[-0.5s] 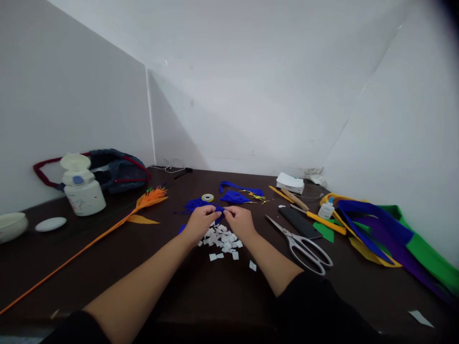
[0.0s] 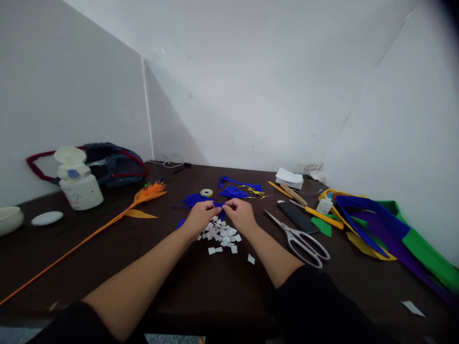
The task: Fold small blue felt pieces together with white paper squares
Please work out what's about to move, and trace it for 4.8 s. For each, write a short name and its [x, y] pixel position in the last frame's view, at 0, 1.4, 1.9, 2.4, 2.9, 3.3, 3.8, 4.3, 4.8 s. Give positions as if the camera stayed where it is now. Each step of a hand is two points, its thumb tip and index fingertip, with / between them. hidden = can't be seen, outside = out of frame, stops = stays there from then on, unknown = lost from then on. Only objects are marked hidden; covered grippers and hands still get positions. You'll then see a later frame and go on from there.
left hand: [222, 209]/[217, 215] [218, 202]/[216, 207] [215, 202]/[214, 207] unknown

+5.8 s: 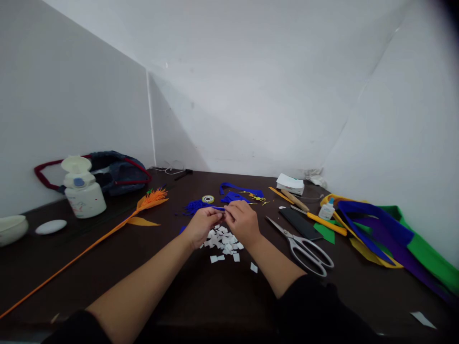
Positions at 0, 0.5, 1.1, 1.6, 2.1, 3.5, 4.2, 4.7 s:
left hand: [224, 215]/[226, 215] [224, 217]/[225, 212] [219, 213]/[218, 217] [213, 206]/[213, 210] [222, 221]/[221, 227] [219, 220]/[218, 220] [221, 217]/[221, 221] [218, 218]/[217, 218]
right hand: [229, 212]/[223, 210] [227, 216]/[223, 214] [226, 215]/[224, 205] [226, 216]/[223, 216] [223, 221]/[221, 220] [224, 218]/[223, 216] [226, 216]/[223, 215] [223, 215]/[221, 213]

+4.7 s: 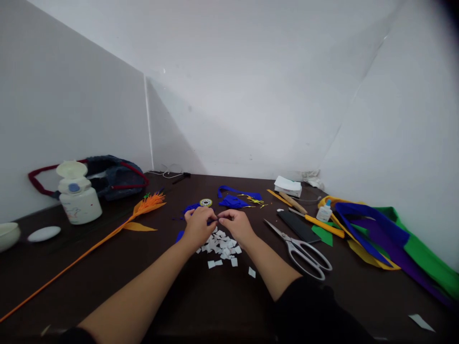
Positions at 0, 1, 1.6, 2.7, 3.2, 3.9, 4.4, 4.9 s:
small blue felt piece: [217, 218] [221, 216] [222, 214] [221, 217] [221, 216] [224, 218] [226, 220] [228, 223]
left hand: [216, 222]/[215, 223] [220, 222]/[218, 222] [222, 218]/[221, 224] [224, 220]/[221, 229] [224, 221]/[223, 229] [225, 223]/[225, 231] stops
right hand: [221, 220]/[219, 217] [225, 211]/[225, 221] [226, 212]/[222, 211] [223, 213]/[225, 218] [224, 212]/[223, 215] [227, 211]/[227, 214] [226, 212]/[234, 220] [228, 213]/[231, 219]

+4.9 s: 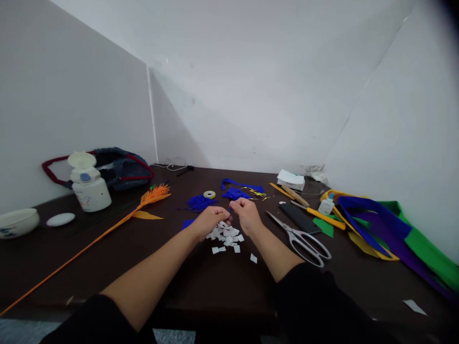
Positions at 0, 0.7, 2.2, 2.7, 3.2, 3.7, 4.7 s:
left hand: [228, 215]/[230, 220] [229, 217]/[232, 224] [225, 216]/[226, 222] [223, 211]/[225, 219] [223, 215]/[223, 219] [222, 216]/[222, 209] [225, 211]/[224, 215]

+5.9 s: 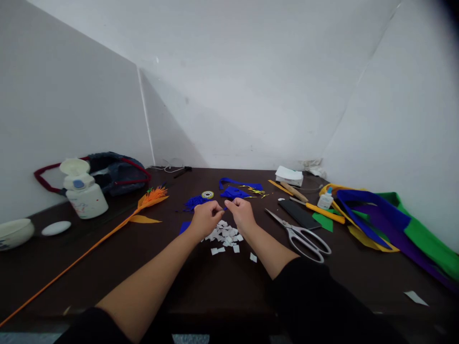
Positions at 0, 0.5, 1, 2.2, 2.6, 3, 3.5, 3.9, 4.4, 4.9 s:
left hand: [222, 212]/[221, 215] [222, 212]/[221, 213] [221, 210]/[220, 213] [227, 222]/[222, 208] [226, 213]/[226, 214] [223, 209]/[224, 209] stops
right hand: [227, 201]/[235, 210] [228, 201]/[235, 210] [230, 199]/[226, 202] [230, 197]/[235, 210] [232, 197]/[231, 209] [229, 205]/[227, 203] stops

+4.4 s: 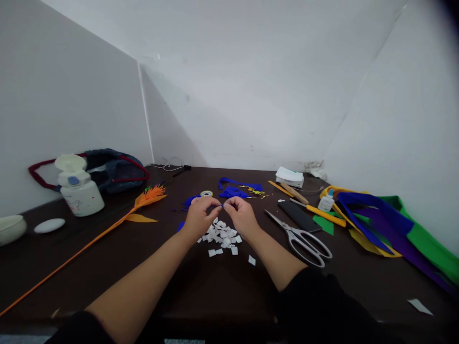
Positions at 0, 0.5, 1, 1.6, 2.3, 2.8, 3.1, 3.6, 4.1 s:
left hand: [221, 208]/[221, 208] [221, 208]/[221, 206] [219, 207]/[221, 206] [219, 208]/[219, 208] [220, 210]/[220, 211] [220, 208]/[221, 208] [220, 209]/[221, 207] [208, 201]/[210, 201] [222, 210]/[222, 211]

